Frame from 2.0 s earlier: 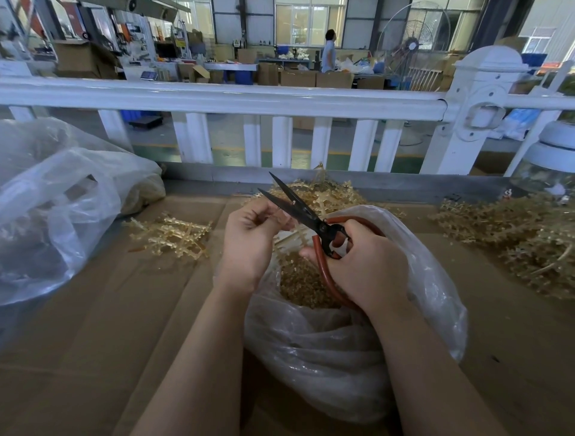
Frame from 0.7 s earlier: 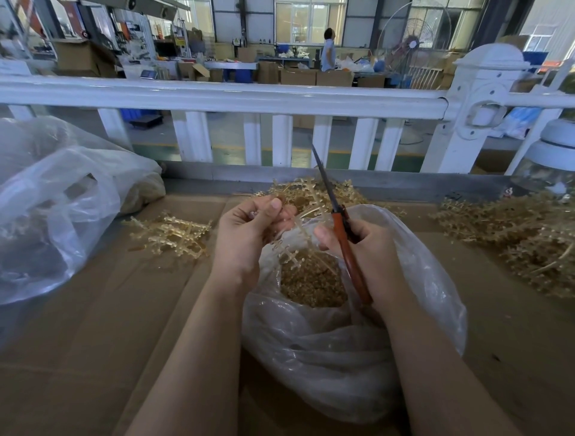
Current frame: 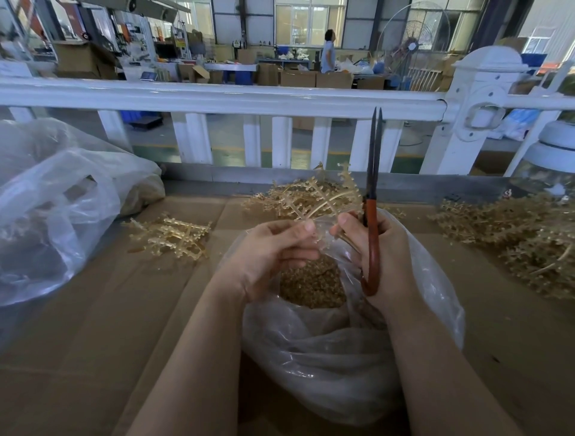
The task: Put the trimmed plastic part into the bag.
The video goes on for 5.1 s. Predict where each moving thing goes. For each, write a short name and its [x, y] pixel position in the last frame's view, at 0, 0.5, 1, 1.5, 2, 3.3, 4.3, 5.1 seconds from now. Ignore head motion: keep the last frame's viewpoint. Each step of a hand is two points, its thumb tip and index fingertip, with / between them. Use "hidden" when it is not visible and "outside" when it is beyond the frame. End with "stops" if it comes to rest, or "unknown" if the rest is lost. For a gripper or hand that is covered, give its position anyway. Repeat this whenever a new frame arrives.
red-handled scissors: [370, 202] [357, 207] [320, 229] [320, 230] [321, 229] [340, 214] [324, 226] [323, 228]
golden branched plastic sprig: [331, 209] [301, 202] [273, 193] [271, 192] [272, 191] [296, 208] [289, 191] [285, 191]
left hand: [314, 225]/[317, 233] [297, 213]/[301, 217] [278, 209]/[288, 210] [280, 210]/[287, 211] [283, 214]/[290, 214] [316, 238]/[320, 227] [285, 210]/[293, 213] [286, 207]/[291, 210]
right hand: [339, 215]/[337, 224] [329, 214]/[338, 218] [298, 251]/[319, 235] [299, 249]/[322, 246] [301, 249]/[322, 244] [316, 229]/[320, 234] [302, 247]/[325, 234] [303, 245]/[330, 244]

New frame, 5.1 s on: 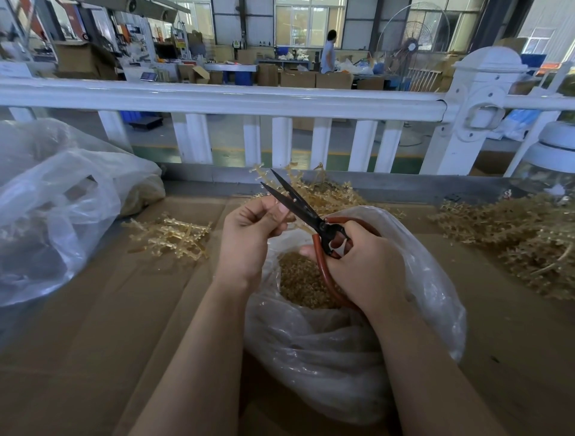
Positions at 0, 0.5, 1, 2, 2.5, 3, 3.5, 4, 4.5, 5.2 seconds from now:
golden branched plastic sprig: [285, 191] [282, 193] [284, 194] [302, 208] [302, 206] [295, 200] [294, 203] [294, 206] [297, 209] [293, 217]
left hand: [285, 208]/[291, 210] [284, 212]/[288, 217] [287, 208]/[289, 215] [309, 230]/[311, 232] [304, 219]/[303, 225] [287, 210]/[286, 217] [290, 213]/[295, 215] [289, 213]/[292, 218] [293, 213]/[295, 219] [277, 204]/[283, 206]
right hand: [303, 245]/[329, 244] [301, 245]/[331, 244] [303, 244]/[333, 247] [310, 232]/[317, 242] [309, 238]/[315, 242] [297, 248]/[319, 235] [302, 248]/[327, 244] [300, 248]/[331, 252] stops

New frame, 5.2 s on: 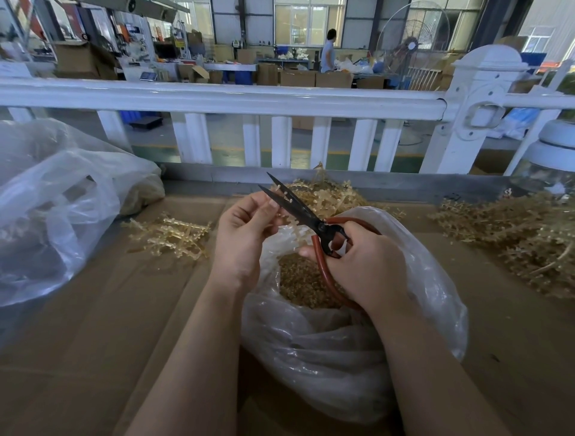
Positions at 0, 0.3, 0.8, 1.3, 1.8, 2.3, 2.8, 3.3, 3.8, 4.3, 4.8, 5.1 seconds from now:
red-handled scissors: [321, 228] [320, 228] [320, 228] [320, 228] [323, 227] [323, 226] [325, 222] [348, 212] [353, 209] [327, 221] [319, 228] [319, 227]
golden branched plastic sprig: [293, 216] [293, 216] [294, 217] [294, 217] [299, 216] [299, 216] [305, 221] [318, 213] [273, 181] [264, 185] stops
left hand: [276, 203]/[283, 205] [279, 205]/[282, 209] [279, 207]/[285, 213] [280, 208]/[285, 209] [287, 208]/[292, 210] [286, 208]/[292, 210] [284, 211]/[290, 211] [300, 229]/[299, 226] [283, 203]/[288, 195] [276, 203]/[273, 188] [282, 206]/[282, 194] [284, 206]/[283, 193]
right hand: [302, 245]/[330, 247] [301, 244]/[328, 245] [304, 242]/[331, 248] [303, 245]/[331, 246] [301, 244]/[325, 241] [302, 243]/[327, 244] [308, 237]/[315, 243] [324, 233]/[327, 232] [327, 218]/[333, 230] [308, 238]/[318, 238] [299, 247]/[320, 233] [299, 246]/[321, 235]

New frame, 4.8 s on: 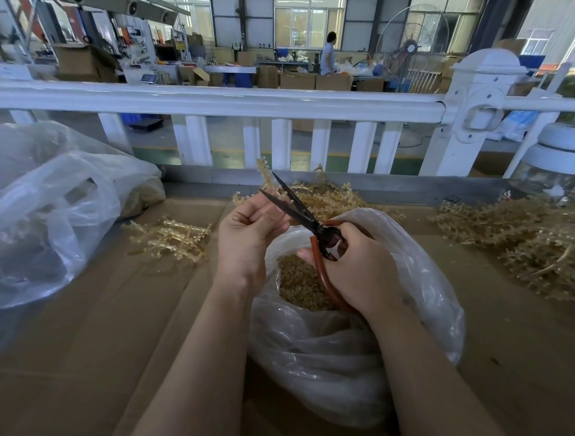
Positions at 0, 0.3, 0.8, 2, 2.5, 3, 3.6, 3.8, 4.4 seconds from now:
red-handled scissors: [319, 230] [319, 230] [319, 230] [324, 227] [324, 226] [325, 226] [346, 213] stops
golden branched plastic sprig: [263, 187] [264, 187] [264, 187] [281, 193] [281, 192] [284, 193] [311, 206] [314, 207] [310, 215]
left hand: [282, 209]/[282, 197] [284, 209]/[283, 196] [283, 210]/[280, 195] [298, 217]/[297, 207] [300, 217]/[298, 207] [304, 219]/[301, 207] [318, 245]/[323, 234] [323, 248]/[328, 241] [289, 203]/[282, 199]
right hand: [299, 249]/[320, 235] [299, 249]/[320, 238] [299, 250]/[319, 241] [303, 245]/[324, 239] [302, 246]/[328, 243] [305, 243]/[329, 245] [324, 224]/[327, 234] [323, 231]/[326, 235] [327, 225]/[329, 236]

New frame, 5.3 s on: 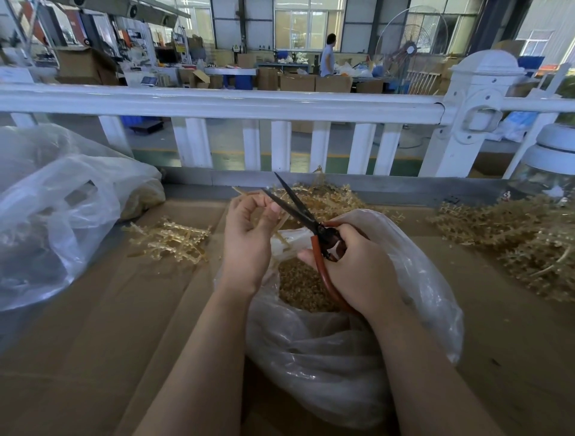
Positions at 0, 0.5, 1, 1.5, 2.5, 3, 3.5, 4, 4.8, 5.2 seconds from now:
red-handled scissors: [319, 230] [317, 234] [317, 235] [317, 234] [319, 233] [319, 232] [318, 232] [319, 231] [326, 223] [357, 210]
golden branched plastic sprig: [272, 218] [270, 219] [269, 220] [272, 229] [276, 229] [278, 232] [279, 232] [283, 232] [298, 235] [304, 228]
left hand: [274, 206]/[277, 208] [274, 210]/[281, 205] [275, 210]/[283, 204] [274, 209]/[286, 206] [285, 214]/[289, 212] [290, 218]/[295, 218] [290, 218]/[297, 218] [294, 223]/[297, 222] [310, 227]/[308, 228] [291, 212]/[259, 192]
right hand: [297, 251]/[319, 235] [295, 256]/[325, 248] [298, 255]/[322, 244] [297, 254]/[318, 246] [299, 252]/[320, 246] [300, 252]/[322, 245] [299, 253]/[323, 249] [300, 251]/[322, 248] [310, 240]/[315, 246] [329, 226]/[330, 226]

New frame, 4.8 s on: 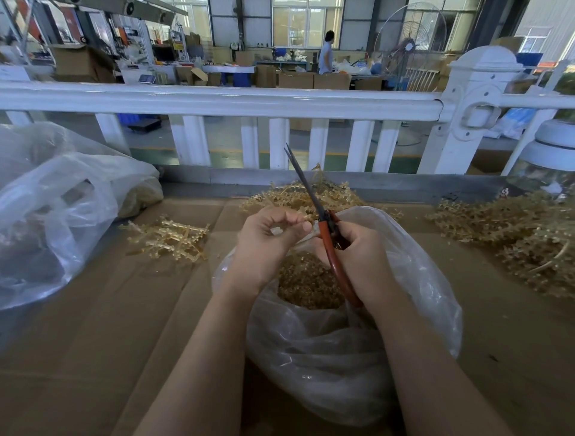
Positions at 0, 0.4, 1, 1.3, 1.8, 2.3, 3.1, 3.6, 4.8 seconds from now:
red-handled scissors: [324, 220] [356, 207] [363, 204] [353, 208] [335, 215] [340, 213] [335, 216] [332, 216] [316, 234]
golden branched plastic sprig: [296, 232] [302, 226] [306, 214] [287, 198] [298, 196] [288, 210] [284, 204] [277, 200] [247, 192]
left hand: [309, 224]/[306, 225] [290, 209]/[257, 190] [314, 238]/[308, 233] [306, 223]/[288, 219] [314, 224]/[294, 223] [306, 219]/[312, 236] [311, 230]/[314, 239] [303, 227]/[308, 227] [275, 215]/[280, 214]
right hand: [308, 237]/[314, 243] [328, 223]/[329, 223] [331, 221]/[330, 222] [328, 218]/[329, 230] [313, 231]/[314, 246] [315, 233]/[315, 239] [310, 236]/[311, 241] [306, 234]/[315, 241] [295, 253]/[317, 245]

